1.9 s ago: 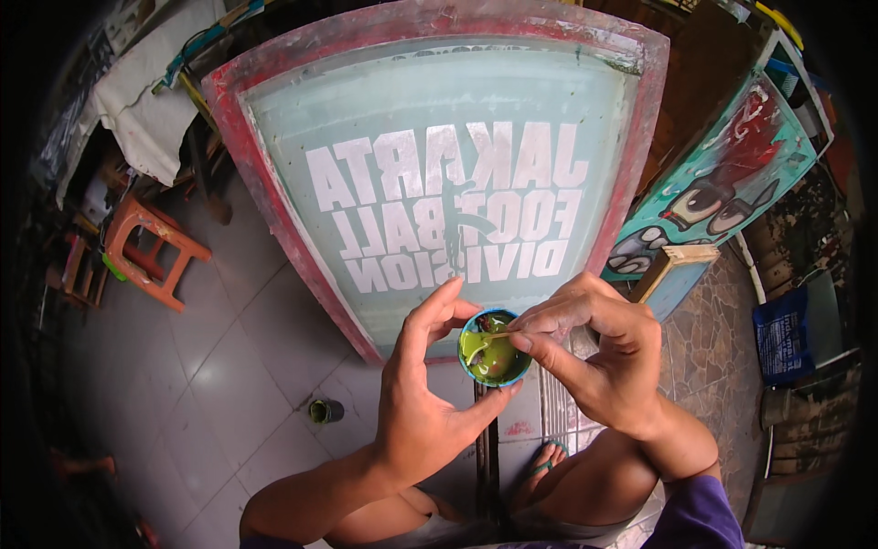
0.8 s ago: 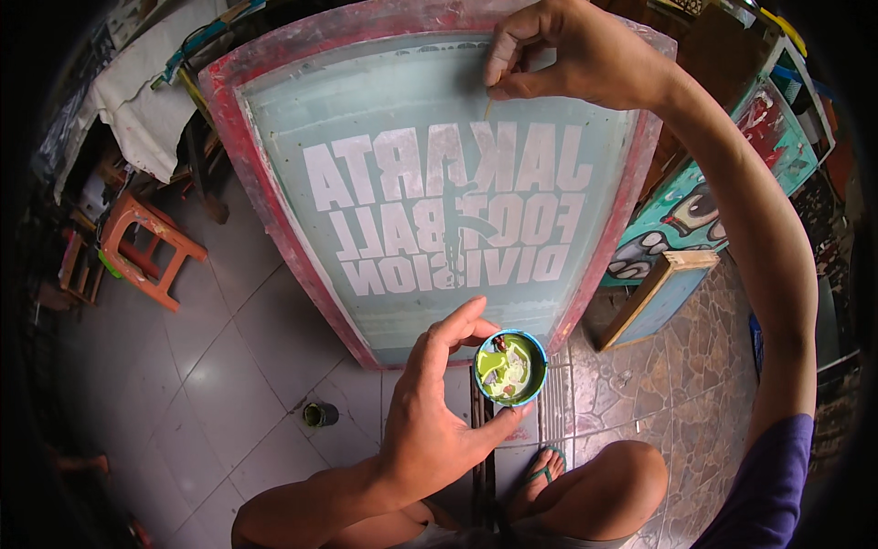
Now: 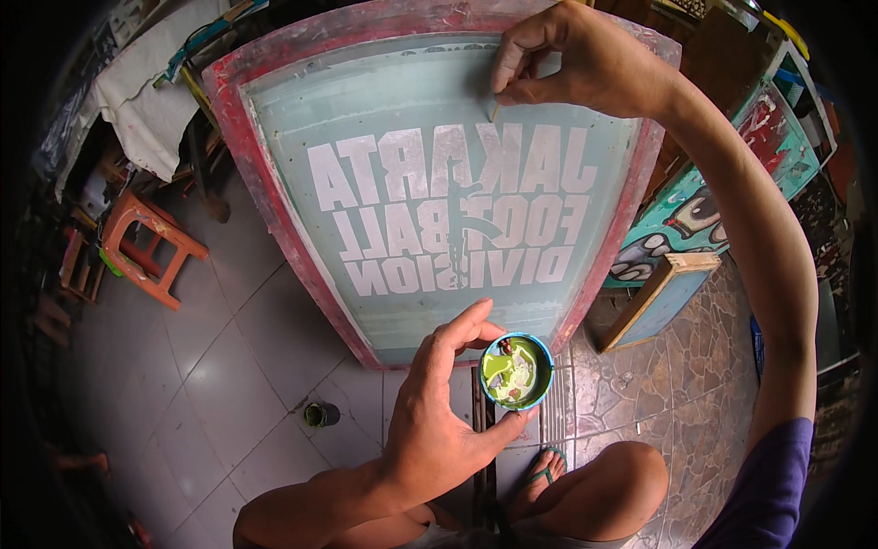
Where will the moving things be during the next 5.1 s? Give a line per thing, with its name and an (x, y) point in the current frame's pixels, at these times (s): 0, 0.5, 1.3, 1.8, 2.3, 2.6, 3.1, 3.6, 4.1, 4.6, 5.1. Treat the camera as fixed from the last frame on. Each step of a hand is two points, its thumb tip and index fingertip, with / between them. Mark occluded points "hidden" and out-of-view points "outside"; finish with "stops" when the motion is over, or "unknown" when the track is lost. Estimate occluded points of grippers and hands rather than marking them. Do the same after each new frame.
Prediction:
small blue cup of green emulsion: (516, 372) (516, 371) (515, 369) (516, 370) (517, 371) (517, 371) (512, 355) (492, 353) (496, 361) (513, 380) (510, 379)
thin wooden stick: (495, 110) (495, 110) (495, 110) (494, 111) (493, 106) (492, 102) (526, 329) (498, 341) (500, 168) (425, 106) (426, 107)
left hand: (524, 409)/(485, 302) (525, 410)/(485, 301) (526, 409)/(483, 299) (525, 407)/(485, 299) (526, 408)/(486, 300) (527, 408)/(487, 299) (524, 391)/(466, 281) (506, 390)/(445, 279) (511, 395)/(457, 291) (527, 414)/(477, 302) (525, 415)/(476, 301)

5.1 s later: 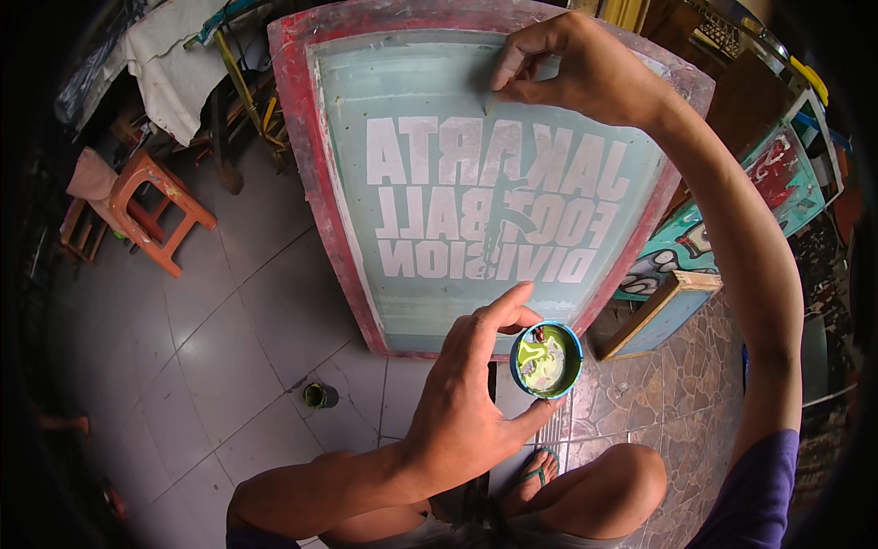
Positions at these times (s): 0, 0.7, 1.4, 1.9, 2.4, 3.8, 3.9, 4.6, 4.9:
small blue cup of green emulsion: (546, 361) (543, 362) (531, 352) (530, 333) (534, 337) (535, 347) stops
thin wooden stick: (488, 100) (491, 107) (569, 324) (558, 322) (538, 333) (490, 110) stops
left hand: (552, 398)/(525, 283) (550, 399)/(520, 283) (540, 388)/(505, 275) (538, 368)/(500, 261) (539, 373)/(512, 266) (543, 383)/(516, 274) stops
right hand: (506, 95)/(501, 85) (508, 94)/(503, 85) (601, 324)/(619, 314) (584, 327)/(595, 311) (565, 343)/(565, 332) (516, 94)/(503, 84) (516, 93)/(503, 85) (512, 102)/(499, 93) (513, 103)/(501, 93)

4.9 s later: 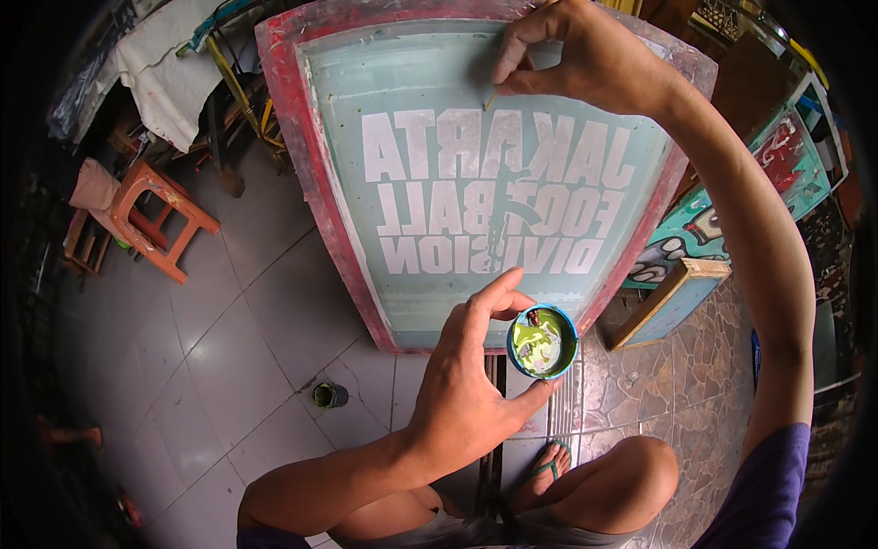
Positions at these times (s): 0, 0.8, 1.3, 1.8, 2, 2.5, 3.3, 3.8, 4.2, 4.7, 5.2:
small blue cup of green emulsion: (542, 342) (537, 343) (530, 347) (528, 352) (533, 351) (524, 344) (540, 356) (530, 354) (533, 356) stops
thin wooden stick: (490, 99) (498, 80) (552, 339) (544, 353) (548, 346) (531, 347) (500, 101) stops
left hand: (549, 379)/(518, 271) (545, 379)/(505, 270) (550, 382)/(486, 271) (546, 383)/(491, 276) (550, 382)/(497, 276) (546, 379)/(477, 262) (552, 389)/(506, 272) (545, 388)/(493, 270) (546, 390)/(501, 274) stops
right hand: (511, 91)/(499, 82) (540, 75)/(535, 58) (584, 350)/(593, 344) (569, 363)/(573, 353) (574, 356)/(577, 349) (556, 361)/(556, 350) (525, 82)/(514, 77) (519, 89)/(507, 83) (519, 96)/(507, 92) stops

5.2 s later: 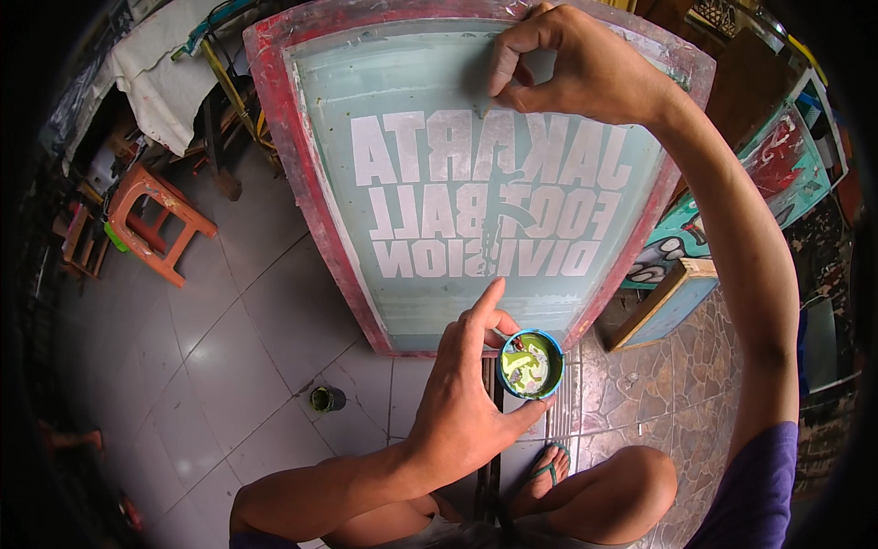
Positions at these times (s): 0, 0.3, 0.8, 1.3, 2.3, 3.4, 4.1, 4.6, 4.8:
small blue cup of green emulsion: (531, 365) (528, 365) (528, 365) (531, 357) (510, 338) (522, 350) (528, 365) (531, 373) (533, 376)
thin wooden stick: (488, 107) (489, 106) (489, 105) (510, 157) (551, 300) (399, 97) (407, 97) stops
left hand: (544, 398)/(499, 281) (541, 398)/(496, 282) (541, 399)/(497, 282) (550, 393)/(486, 269) (528, 369)/(458, 256) (543, 381)/(483, 265) (544, 399)/(495, 280) (547, 408)/(505, 293) (547, 408)/(507, 292)
right hand: (509, 96)/(495, 93) (513, 96)/(496, 94) (512, 95)/(497, 92) (599, 209)/(608, 192) (576, 312)/(576, 302) (420, 78)/(420, 76) (426, 84)/(425, 79) stops

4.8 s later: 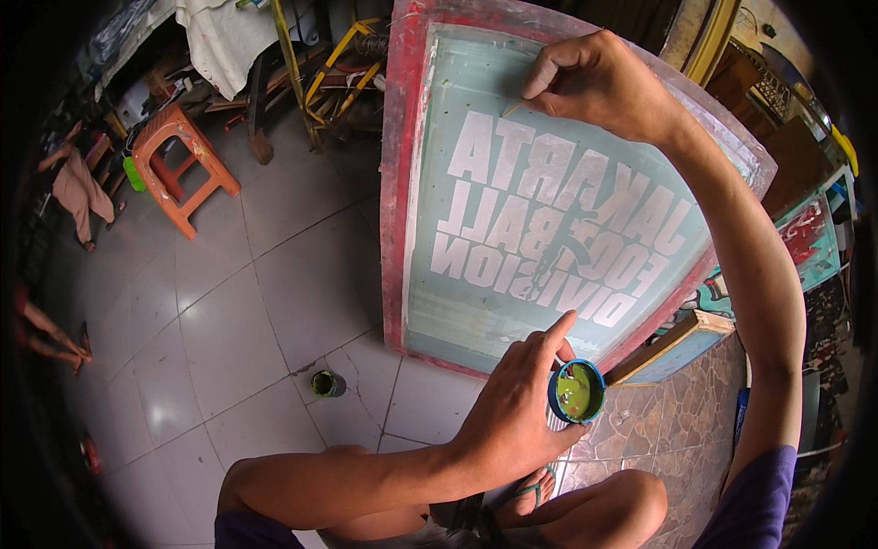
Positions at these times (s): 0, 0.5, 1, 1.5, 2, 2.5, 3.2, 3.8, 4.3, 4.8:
small blue cup of green emulsion: (576, 391) (574, 390) (572, 389) (571, 388) (570, 388) (554, 345) (566, 352) (567, 364) stops
thin wooden stick: (514, 107) (514, 109) (512, 109) (513, 109) (515, 109) (611, 308) (585, 340) (630, 183) (475, 88) (474, 94)
left hand: (579, 424)/(569, 311) (575, 424)/(566, 311) (575, 423)/(565, 308) (574, 421)/(563, 308) (575, 420)/(562, 307) (571, 381)/(525, 263) (574, 385)/(543, 268) (578, 393)/(552, 277) stops
right hand: (537, 102)/(536, 97) (539, 102)/(535, 98) (536, 101)/(534, 97) (539, 103)/(534, 98) (541, 100)/(537, 99) (642, 307)/(659, 296) (600, 345)/(608, 331) (649, 193)/(661, 172) (491, 76)/(493, 76) (498, 84)/(491, 79)

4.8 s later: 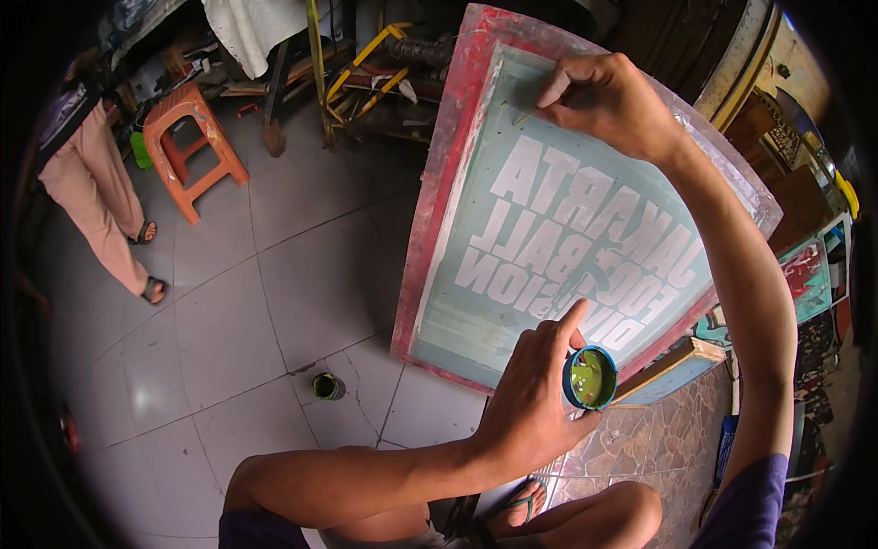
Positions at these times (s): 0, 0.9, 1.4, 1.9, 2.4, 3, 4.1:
thin wooden stick: (525, 117) (528, 119) (527, 118) (528, 117) (657, 317) (609, 360) (546, 110)
left hand: (596, 407)/(581, 299) (597, 406)/(576, 299) (597, 406)/(576, 298) (596, 408)/(575, 300) (598, 398)/(575, 285) (593, 394)/(581, 286) (610, 407)/(601, 302)
right hand: (550, 111)/(543, 105) (550, 114)/(543, 107) (550, 115)/(544, 106) (548, 111)/(544, 106) (685, 317)/(711, 317) (629, 372)/(632, 364) (569, 108)/(569, 106)

